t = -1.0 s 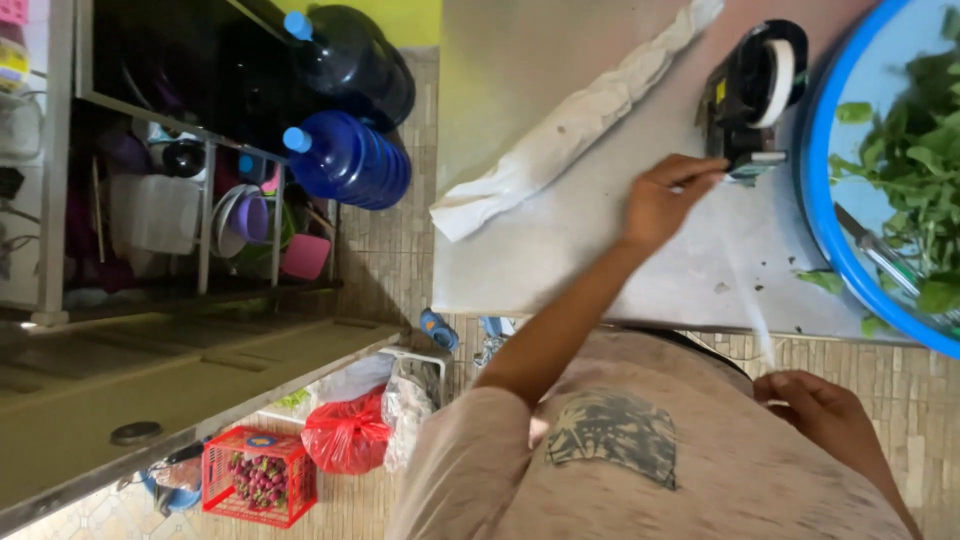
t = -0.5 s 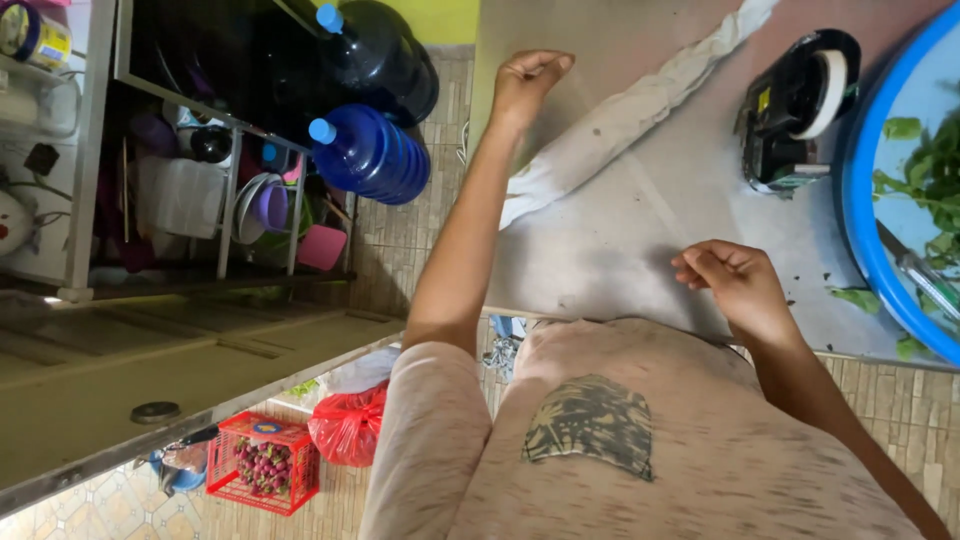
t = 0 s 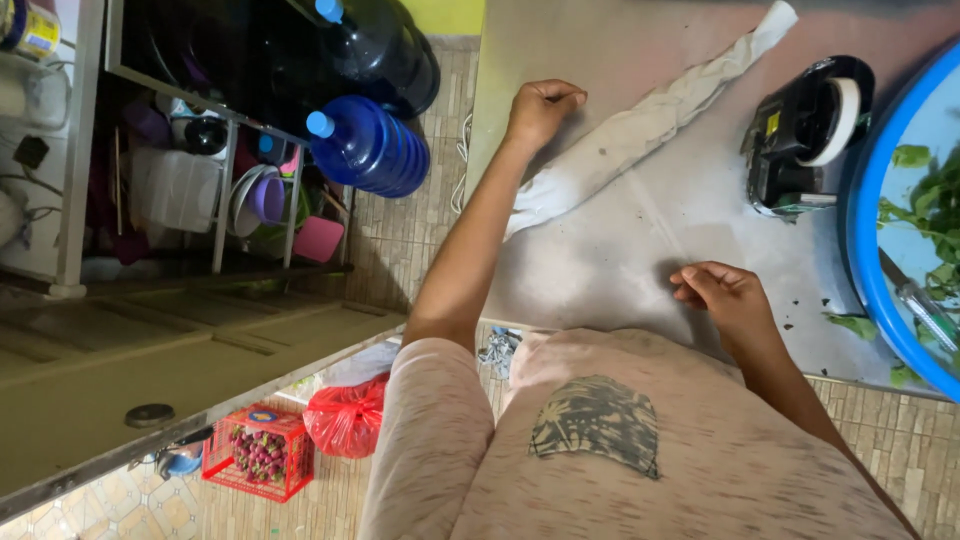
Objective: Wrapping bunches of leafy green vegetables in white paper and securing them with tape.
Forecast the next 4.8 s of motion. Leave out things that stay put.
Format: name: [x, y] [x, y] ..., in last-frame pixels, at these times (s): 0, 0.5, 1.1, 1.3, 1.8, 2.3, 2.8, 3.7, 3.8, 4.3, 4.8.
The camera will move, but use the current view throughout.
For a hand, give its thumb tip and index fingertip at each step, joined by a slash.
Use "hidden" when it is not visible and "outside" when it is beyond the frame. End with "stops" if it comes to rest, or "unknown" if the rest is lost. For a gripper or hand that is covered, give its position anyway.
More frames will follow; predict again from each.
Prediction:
white paper-wrapped vegetable bundle: [633, 132] [633, 132] [636, 139] [628, 139] [641, 137] [756, 293] [771, 365] [886, 207] [860, 209] [852, 225] [855, 209]
left hand: [583, 96]/[586, 93] [580, 100]/[576, 102] [608, 191]/[595, 141] [605, 184]/[588, 147] [614, 183]/[605, 74] [681, 294]/[737, 227] [679, 350]/[766, 298] [761, 252]/[769, 167] [742, 213]/[754, 167] [690, 172]/[692, 142] [692, 204]/[698, 192]
right hand: [689, 271]/[675, 280] [689, 277]/[677, 283] [684, 275]/[676, 280] [680, 273]/[671, 279] [692, 245]/[678, 246] [761, 170]/[739, 147] [812, 165]/[767, 144] [878, 190]/[881, 111] [880, 193]/[879, 114] [841, 223]/[837, 131] [814, 213]/[826, 123]

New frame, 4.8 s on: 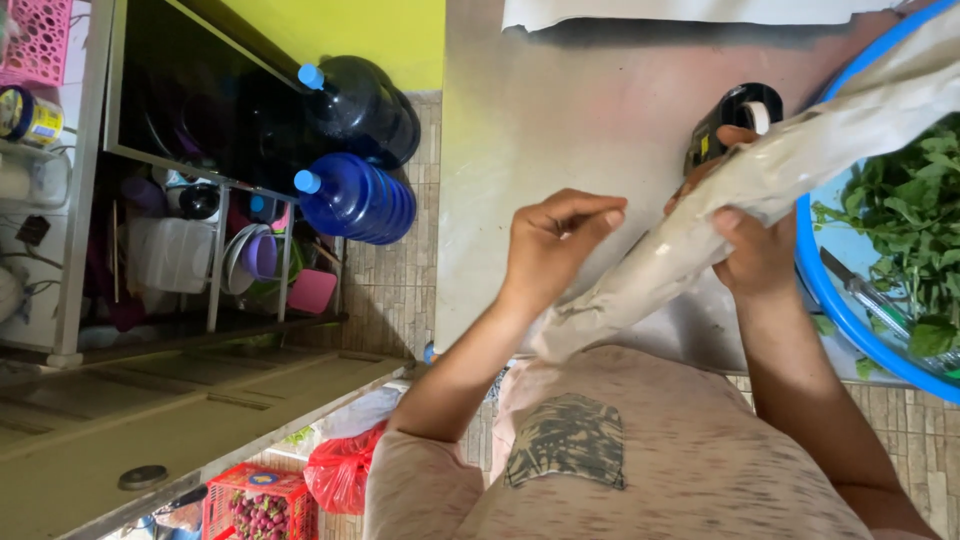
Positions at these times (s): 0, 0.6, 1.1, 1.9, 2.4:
white paper-wrapped vegetable bundle: [730, 202] [738, 162] [732, 161] [691, 139] [722, 131]
left hand: [619, 215]/[622, 204] [648, 240]/[657, 242] [670, 244]/[673, 232] [670, 233]/[632, 147] [546, 207]/[577, 169]
right hand: [721, 212]/[723, 136] [698, 177]/[743, 126] [715, 160]/[778, 123] [694, 160]/[697, 109] [811, 85]/[777, 42]

